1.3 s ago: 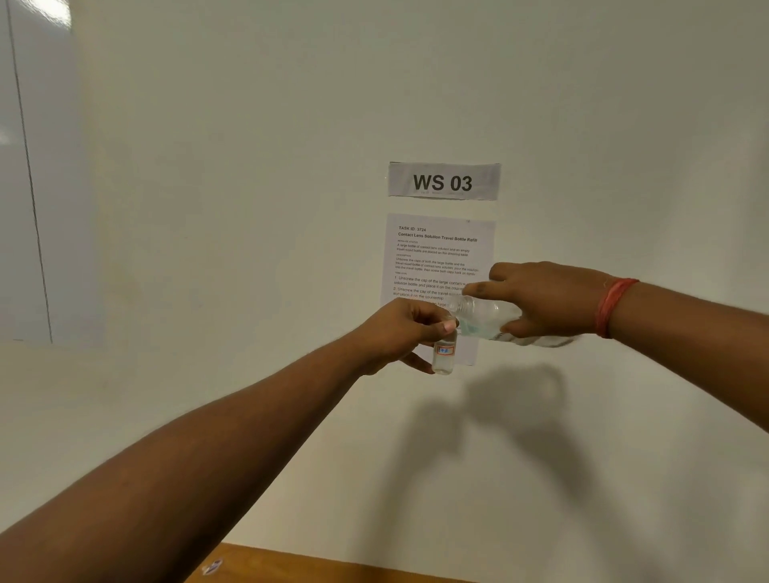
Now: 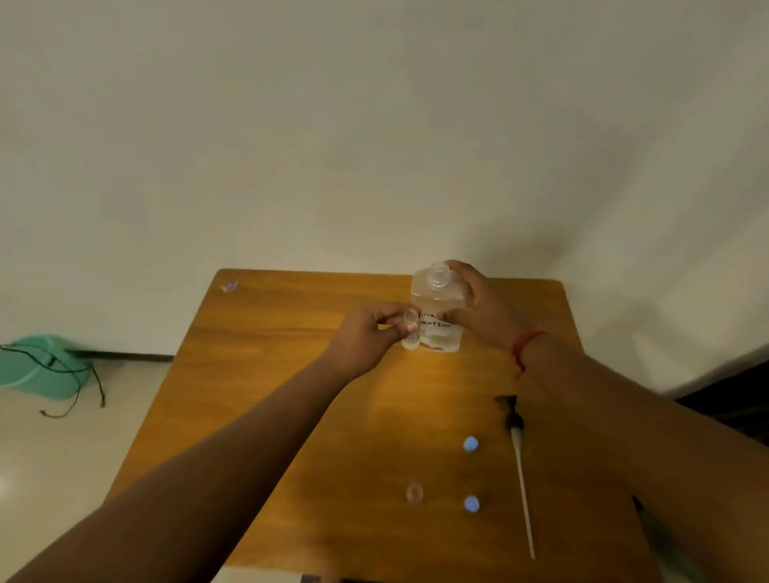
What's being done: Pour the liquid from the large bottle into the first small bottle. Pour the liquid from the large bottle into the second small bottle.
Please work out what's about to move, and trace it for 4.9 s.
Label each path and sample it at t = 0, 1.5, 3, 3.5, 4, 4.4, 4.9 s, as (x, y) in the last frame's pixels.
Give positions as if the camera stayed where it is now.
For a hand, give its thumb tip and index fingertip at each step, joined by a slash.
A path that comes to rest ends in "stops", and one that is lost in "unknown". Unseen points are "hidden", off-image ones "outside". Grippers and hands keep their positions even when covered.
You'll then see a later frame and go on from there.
large clear contact lens solution bottle: (439, 310) (425, 348) (425, 348) (425, 345) (439, 326) (485, 241) outside
small clear bottle: (411, 329) (419, 439) (419, 440) (419, 440) (419, 440) (419, 440) hidden
small clear bottle: (415, 493) (415, 493) (415, 493) (412, 495) (401, 447) (407, 307) outside
left hand: (412, 326)/(417, 314) (417, 441)/(427, 422) (417, 520)/(424, 489) (416, 508)/(421, 484) (405, 452)/(410, 445) (412, 295)/(420, 285) outside
right hand: (438, 321)/(440, 268) (431, 365)/(441, 308) (426, 356)/(441, 312) (424, 355)/(429, 314) (439, 329)/(444, 289) (492, 226)/(501, 172) outside

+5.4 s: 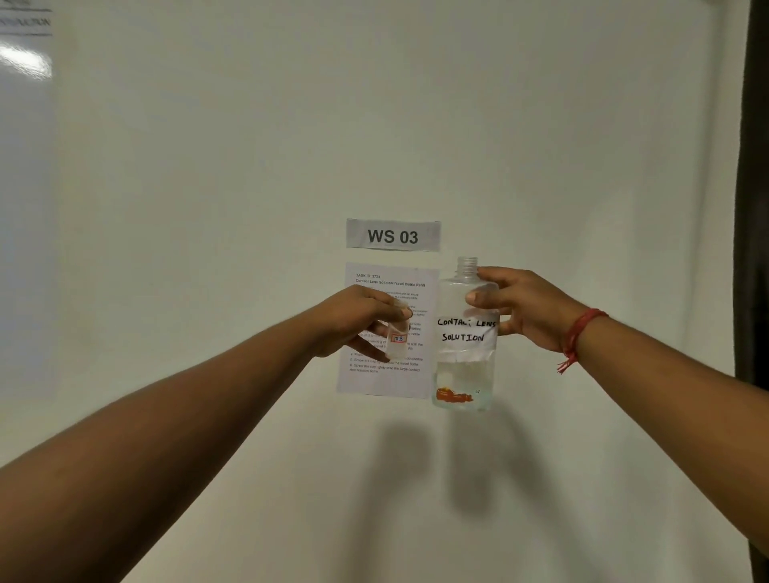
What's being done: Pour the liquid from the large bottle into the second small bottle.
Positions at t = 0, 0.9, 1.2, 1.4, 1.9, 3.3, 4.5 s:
large clear contact lens solution bottle: (465, 339) (474, 354) (469, 348) (468, 345) (462, 336) (447, 331) (434, 333)
small clear bottle: (398, 334) (398, 359) (402, 359) (402, 358) (405, 358) (406, 364) (401, 368)
left hand: (405, 321)/(409, 322) (405, 346)/(409, 346) (408, 346)/(413, 345) (408, 343)/(412, 342) (410, 344)/(415, 342) (411, 352)/(415, 353) (406, 355)/(409, 356)
right hand: (469, 302)/(458, 284) (440, 337)/(422, 290) (439, 338)/(417, 294) (440, 336)/(416, 292) (446, 334)/(418, 295) (447, 335)/(413, 304) (441, 337)/(404, 310)

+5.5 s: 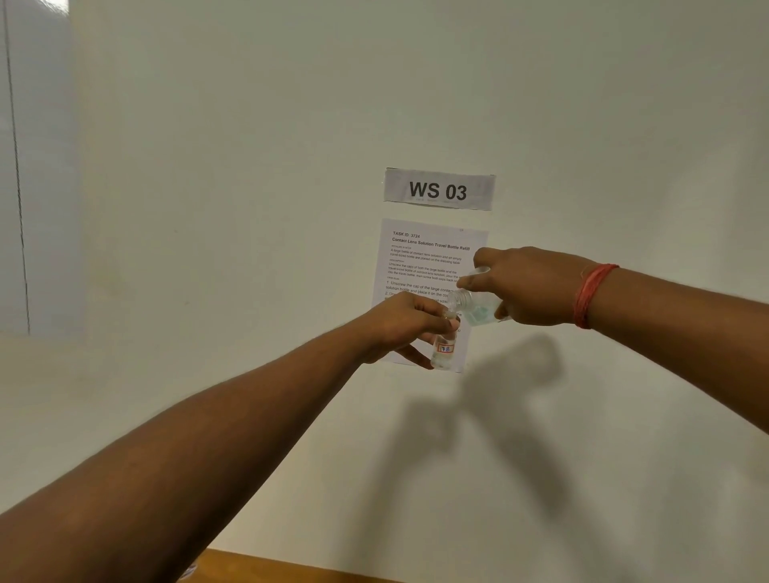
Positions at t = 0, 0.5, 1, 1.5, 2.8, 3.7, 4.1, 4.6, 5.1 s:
large clear contact lens solution bottle: (485, 305) (487, 307) (488, 308) (489, 311) (486, 314) (481, 319) stops
small clear bottle: (445, 343) (445, 345) (447, 344) (446, 348) (446, 352) (442, 355) stops
left hand: (451, 329)/(456, 329) (452, 329)/(455, 328) (453, 329)/(457, 328) (453, 332)/(457, 333) (452, 338)/(456, 336) (449, 341)/(453, 340) stops
right hand: (495, 310)/(453, 275) (496, 314)/(453, 277) (498, 315)/(455, 277) (500, 317)/(455, 279) (496, 321)/(453, 286) (492, 325)/(449, 291) stops

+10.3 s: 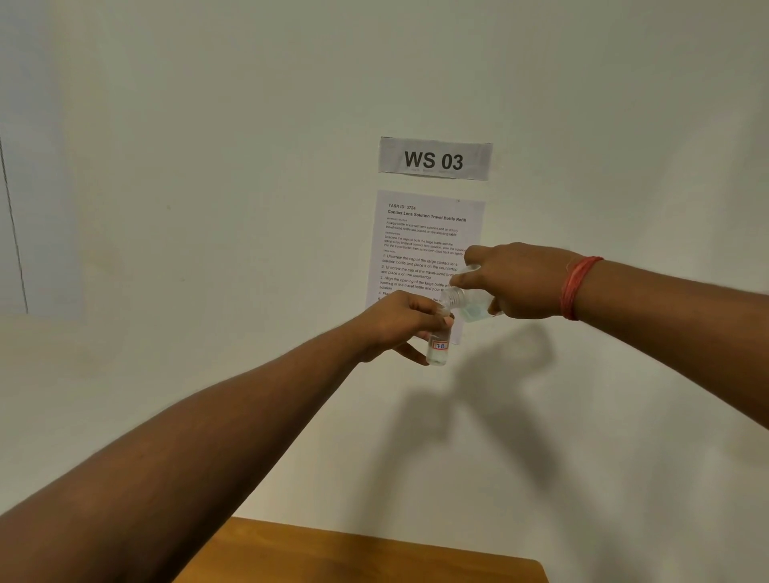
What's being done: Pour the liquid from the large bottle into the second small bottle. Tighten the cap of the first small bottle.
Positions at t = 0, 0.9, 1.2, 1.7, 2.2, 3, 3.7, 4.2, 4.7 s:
large clear contact lens solution bottle: (477, 302) (495, 368) (479, 433) (423, 582) outside outside stops
small clear bottle: (439, 340) (441, 382) (424, 441) outside outside outside outside stops
left hand: (445, 326)/(449, 324) (450, 368)/(454, 366) (432, 431)/(434, 422) outside outside outside outside outside outside
right hand: (488, 306)/(445, 277) (489, 373)/(460, 331) (476, 432)/(467, 386) outside/(430, 524) outside outside outside outside outside

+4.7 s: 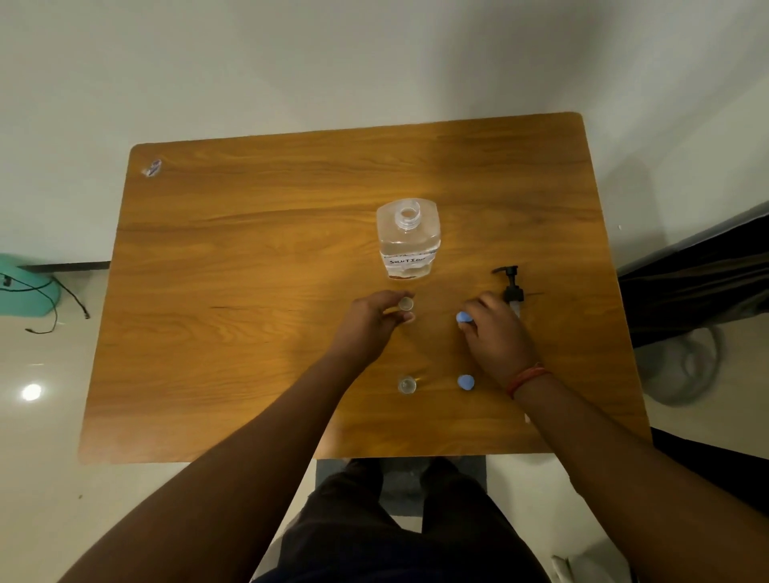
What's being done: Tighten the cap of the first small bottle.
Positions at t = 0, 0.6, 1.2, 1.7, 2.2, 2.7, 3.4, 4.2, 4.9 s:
small clear bottle: (406, 309) (404, 166) hidden hidden hidden hidden hidden hidden hidden
small blue cap: (464, 317) (499, 155) hidden hidden hidden hidden hidden hidden hidden
left hand: (407, 315)/(409, 293) (417, 164)/(426, 152) unknown
right hand: (466, 319)/(463, 311) (486, 165)/(475, 140) unknown

